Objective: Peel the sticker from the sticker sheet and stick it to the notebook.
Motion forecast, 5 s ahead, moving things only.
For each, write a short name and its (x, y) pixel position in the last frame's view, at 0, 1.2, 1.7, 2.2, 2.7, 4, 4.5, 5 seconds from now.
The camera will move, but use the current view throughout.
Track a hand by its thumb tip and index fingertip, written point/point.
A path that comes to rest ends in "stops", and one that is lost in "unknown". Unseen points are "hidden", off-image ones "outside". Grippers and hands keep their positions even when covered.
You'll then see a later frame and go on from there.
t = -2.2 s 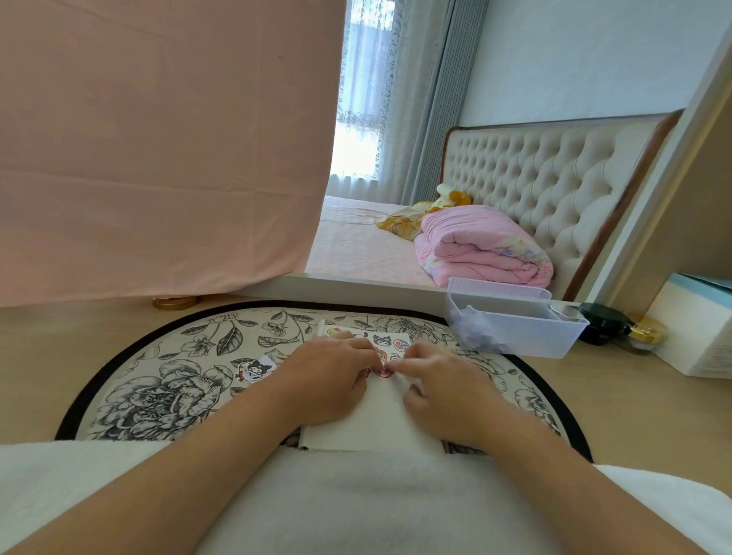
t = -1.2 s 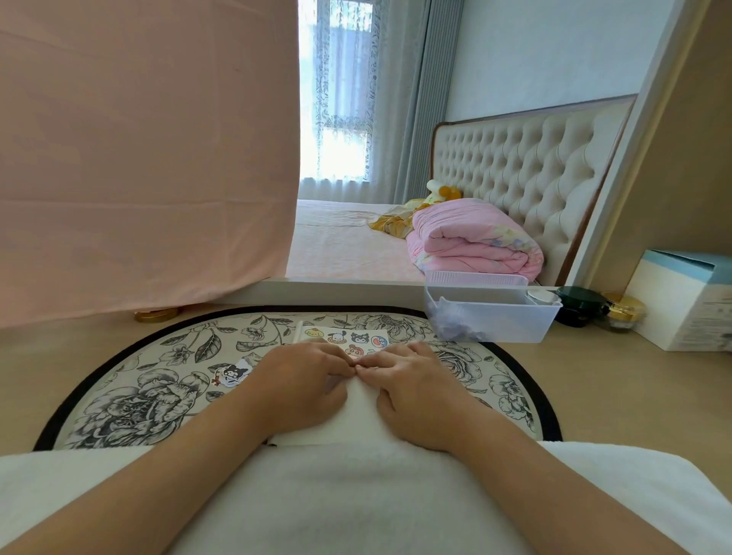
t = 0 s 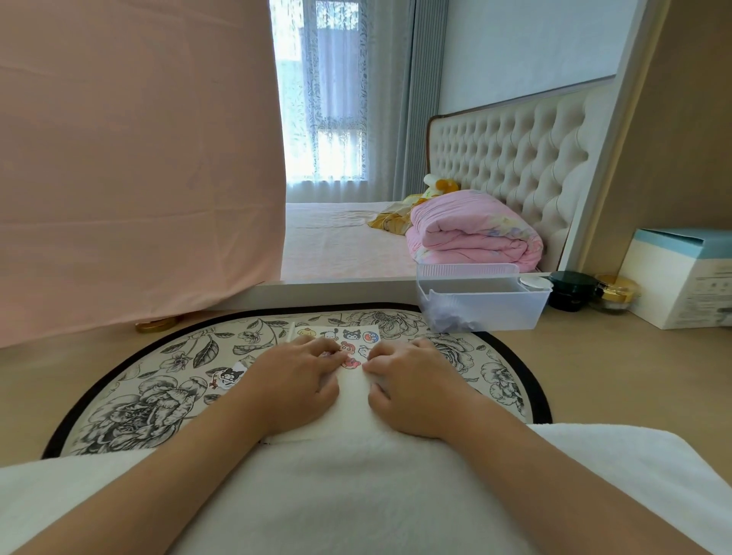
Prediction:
black and white cartoon sticker: (228, 378) (224, 377) (221, 375) (220, 366) (223, 353) (338, 319) stops
left hand: (336, 371)/(353, 349) (218, 377)/(229, 362) (217, 368)/(222, 370) (213, 360)/(222, 367) (227, 367)/(222, 352) (345, 317)/(345, 324) (338, 320)/(339, 327) (343, 321)/(341, 328)
right hand: (372, 381)/(373, 384) (221, 376)/(227, 368) (221, 362)/(223, 368) (220, 366)/(218, 364) (229, 351)/(221, 339) (349, 317)/(346, 321) (342, 317)/(338, 322) (348, 315)/(343, 325)

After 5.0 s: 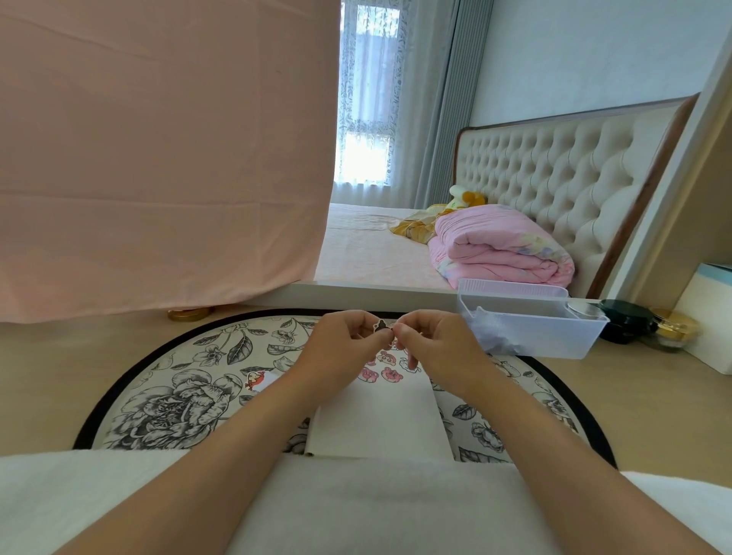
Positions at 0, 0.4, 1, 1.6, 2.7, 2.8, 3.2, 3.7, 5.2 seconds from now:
black and white cartoon sticker: (383, 328) (381, 330) (382, 332) (380, 334) (384, 336) (384, 335) (386, 328) (412, 307) (385, 323)
left hand: (393, 331)/(389, 339) (387, 334)/(386, 340) (392, 338)/(387, 348) (388, 338)/(379, 324) (381, 331)/(382, 344) (381, 328)/(382, 339) (386, 322)/(388, 334) (411, 307)/(418, 316) (377, 326)/(385, 342)
right hand: (396, 326)/(391, 336) (397, 329)/(393, 339) (396, 333)/(392, 342) (397, 333)/(390, 349) (395, 333)/(387, 342) (394, 331)/(385, 338) (391, 323)/(387, 327) (415, 305)/(413, 312) (391, 332)/(392, 331)

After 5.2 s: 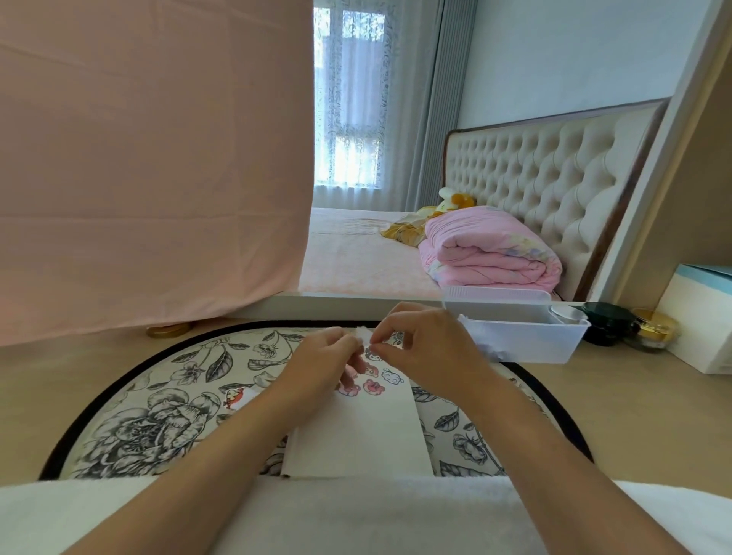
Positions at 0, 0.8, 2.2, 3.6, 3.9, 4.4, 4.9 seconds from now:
black and white cartoon sticker: (364, 336) (357, 340) (390, 395) (397, 397) (399, 400) (411, 402) (404, 402)
left hand: (356, 339)/(364, 356) (347, 344)/(349, 352) (383, 393)/(382, 373) (383, 395)/(407, 371) (386, 395)/(405, 369) (396, 415)/(419, 405) (393, 407)/(404, 373)
right hand: (369, 345)/(371, 344) (378, 333)/(375, 337) (395, 387)/(414, 406) (407, 402)/(391, 380) (408, 410)/(398, 396) (417, 406)/(401, 398) (421, 411)/(401, 406)

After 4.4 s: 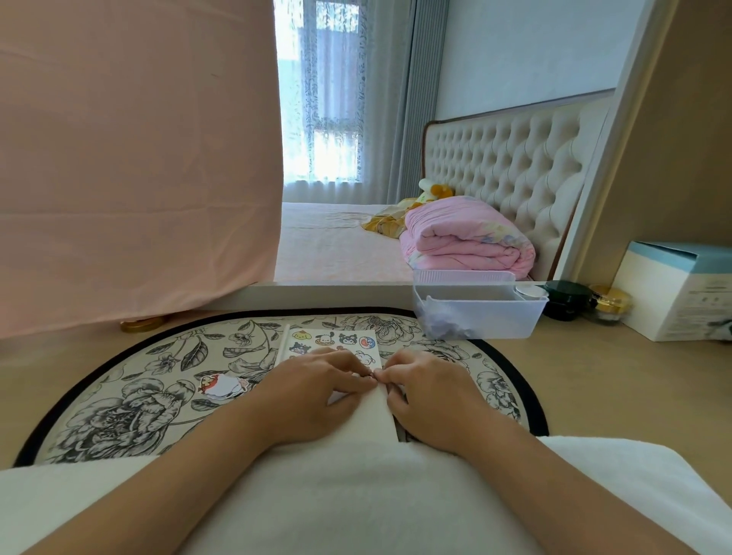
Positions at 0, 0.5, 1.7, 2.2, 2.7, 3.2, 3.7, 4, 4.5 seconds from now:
black and white cartoon sticker: (375, 375) (369, 376) (374, 379) (343, 376) stops
black and white cartoon sticker: hidden hidden hidden hidden (219, 385) (218, 389) (209, 356) (209, 356) (213, 348)
left hand: (364, 389)/(386, 380) (362, 383)/(374, 352) (361, 384)/(376, 361) (279, 355)/(292, 340) (209, 379)/(224, 349) (211, 382)/(218, 351) (206, 351)/(220, 344) (203, 354)/(216, 339) (213, 357)/(213, 354)
right hand: (384, 381)/(371, 375) (387, 384)/(371, 382) (386, 389)/(371, 392) (330, 372)/(318, 361) (217, 364)/(222, 370) (216, 382)/(222, 368) (212, 354)/(217, 354) (222, 358)/(210, 349) (221, 340)/(220, 345)

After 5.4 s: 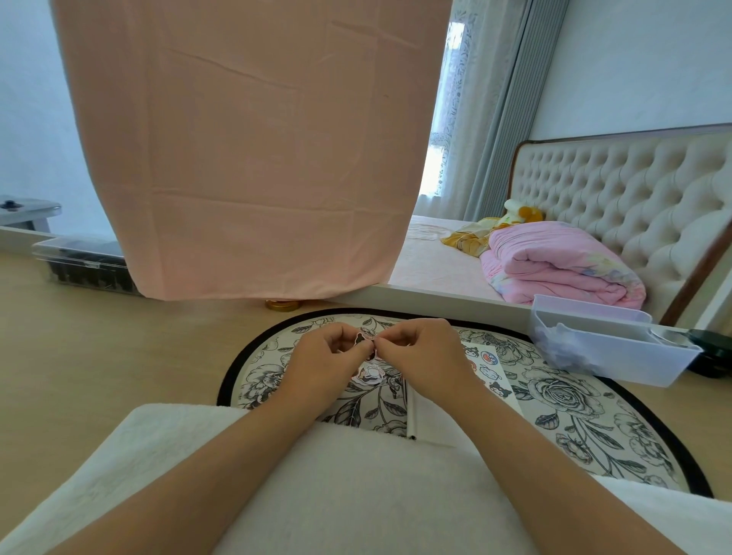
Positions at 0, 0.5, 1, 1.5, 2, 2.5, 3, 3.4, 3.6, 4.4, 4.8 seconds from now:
black and white cartoon sticker: (366, 341) (365, 343) (366, 339) (367, 342) (366, 343) (366, 338) (373, 336) (375, 337) (373, 338) (374, 326) (423, 313)
left hand: (370, 341)/(371, 343) (366, 344)/(373, 350) (370, 337)/(372, 348) (372, 341)/(374, 352) (374, 344)/(376, 354) (375, 338)/(372, 344) (374, 338)/(377, 343) (374, 335)/(381, 344) (370, 338)/(377, 349) (372, 330)/(377, 339) (420, 321)/(427, 331)
right hand: (377, 341)/(370, 343) (374, 342)/(374, 349) (378, 332)/(376, 345) (380, 338)/(378, 351) (379, 339)/(378, 352) (382, 335)/(377, 353) (380, 329)/(372, 340) (379, 331)/(375, 344) (378, 333)/(376, 348) (382, 327)/(378, 333) (429, 320)/(429, 323)

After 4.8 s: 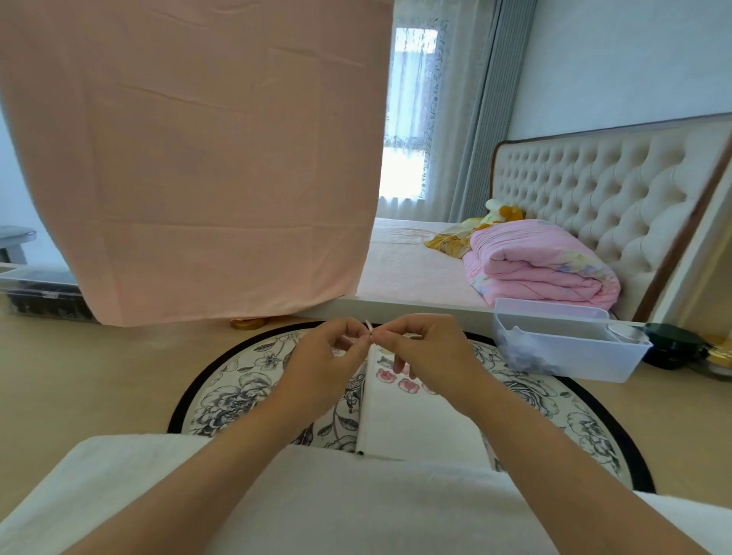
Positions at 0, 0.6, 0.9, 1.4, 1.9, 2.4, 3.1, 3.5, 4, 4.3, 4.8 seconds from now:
black and white cartoon sticker: (368, 327) (484, 309) (503, 310) (503, 312) (470, 325) (413, 324) (367, 347) (371, 362) (392, 376) (382, 387) (386, 383)
left hand: (368, 335)/(373, 345) (481, 311)/(490, 317) (516, 307)/(508, 317) (491, 317)/(496, 324) (451, 322)/(460, 333) (412, 332)/(418, 343) (355, 348)/(358, 354) (364, 361)/(363, 366) (376, 385)/(375, 346) (380, 399)/(377, 353) (377, 398)/(376, 352)
right hand: (374, 334)/(374, 337) (490, 306)/(487, 312) (507, 306)/(503, 313) (549, 309)/(547, 311) (457, 331)/(464, 321) (417, 328)/(422, 327) (380, 343)/(379, 346) (374, 353)/(379, 356) (397, 367)/(405, 384) (381, 380)/(397, 392) (385, 376)/(396, 391)

